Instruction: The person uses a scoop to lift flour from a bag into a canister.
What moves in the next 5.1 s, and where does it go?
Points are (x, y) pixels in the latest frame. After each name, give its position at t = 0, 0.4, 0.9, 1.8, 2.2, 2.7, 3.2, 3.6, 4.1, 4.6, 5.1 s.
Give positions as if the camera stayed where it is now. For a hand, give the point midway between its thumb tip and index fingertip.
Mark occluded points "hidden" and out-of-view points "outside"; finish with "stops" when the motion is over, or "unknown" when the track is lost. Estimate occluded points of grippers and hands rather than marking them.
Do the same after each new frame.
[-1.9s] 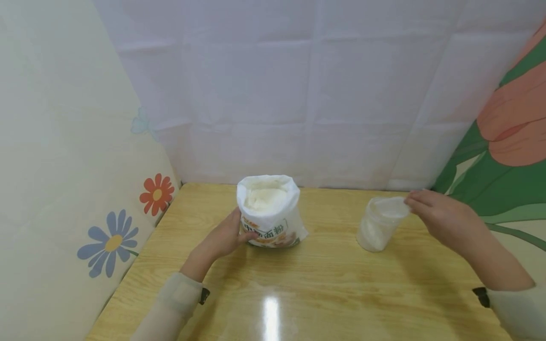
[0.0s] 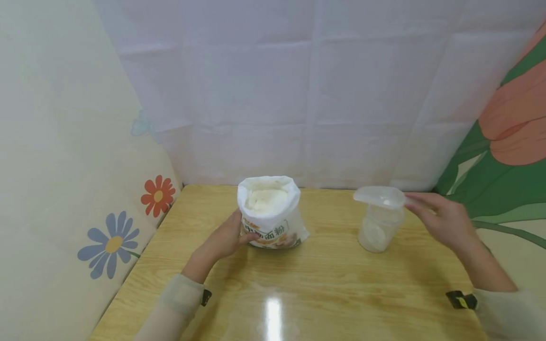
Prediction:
translucent plastic scoop: (384, 197) (372, 195) (359, 193) (330, 189) (317, 188) (303, 184) (291, 185) (286, 185) (282, 187) (278, 191) (273, 196)
right hand: (412, 201) (398, 199) (385, 195) (354, 190) (341, 188) (324, 182) (308, 179) (300, 178) (297, 181) (291, 186) (281, 191)

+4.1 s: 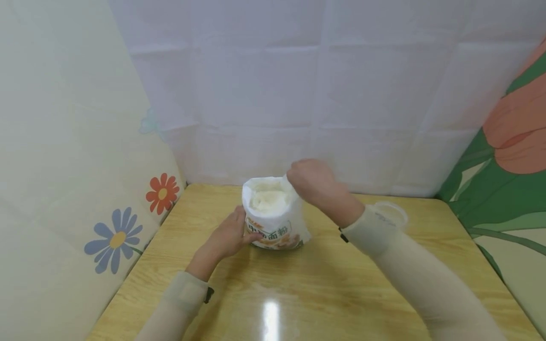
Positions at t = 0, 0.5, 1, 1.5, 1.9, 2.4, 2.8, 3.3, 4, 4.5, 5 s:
translucent plastic scoop: (288, 188) (283, 192) (278, 196) (273, 196) (272, 197) (273, 195) (276, 193) (283, 188) (297, 184) (318, 183) (340, 184)
right hand: (303, 182) (297, 187) (286, 192) (279, 192) (281, 194) (288, 188) (294, 187) (301, 186) (318, 182) (340, 181) (365, 184)

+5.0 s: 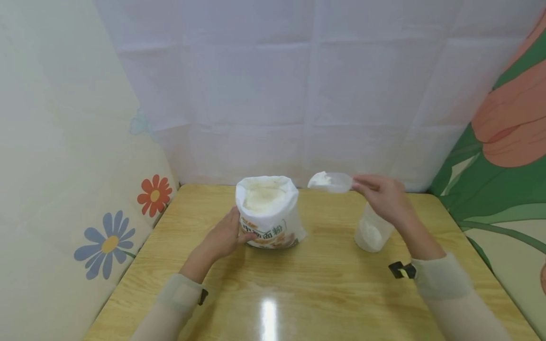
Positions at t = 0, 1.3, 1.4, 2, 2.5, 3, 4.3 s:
translucent plastic scoop: (334, 182) (386, 190) (389, 192) (399, 198) (403, 204) stops
right hand: (358, 182) (414, 192) (417, 194) (428, 201) (433, 207) stops

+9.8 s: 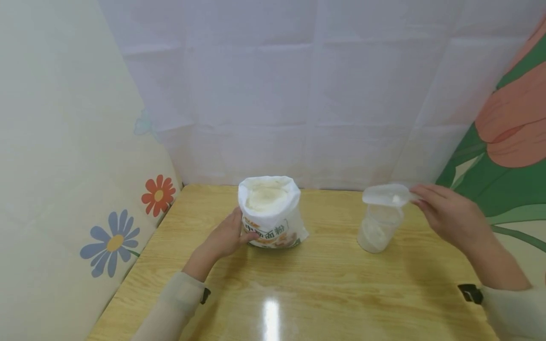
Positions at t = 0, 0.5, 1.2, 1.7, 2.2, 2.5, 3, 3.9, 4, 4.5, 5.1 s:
translucent plastic scoop: (390, 195) (377, 192) (358, 188) (341, 182) (325, 183) (315, 181) (299, 181) (284, 186) (281, 187) (275, 195) (271, 199)
right hand: (420, 198) (406, 194) (382, 188) (362, 181) (344, 179) (337, 178) (318, 175) (293, 183) (290, 185) (284, 191) (280, 196)

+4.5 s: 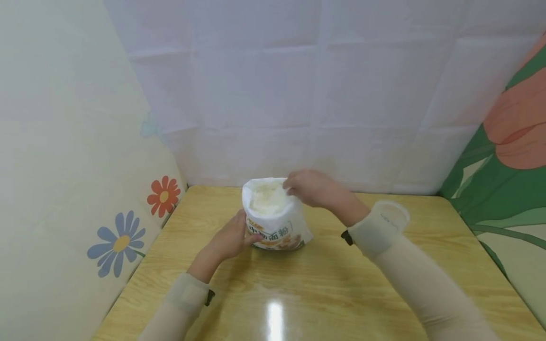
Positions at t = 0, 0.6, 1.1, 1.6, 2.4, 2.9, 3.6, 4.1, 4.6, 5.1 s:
translucent plastic scoop: (279, 196) (275, 200) (276, 201) (280, 196) (292, 189) (302, 186) (325, 183) (339, 182) (353, 184) (368, 186)
right hand: (288, 193) (284, 197) (289, 196) (299, 191) (313, 187) (324, 185) (348, 181) (364, 182) (379, 183) (395, 187)

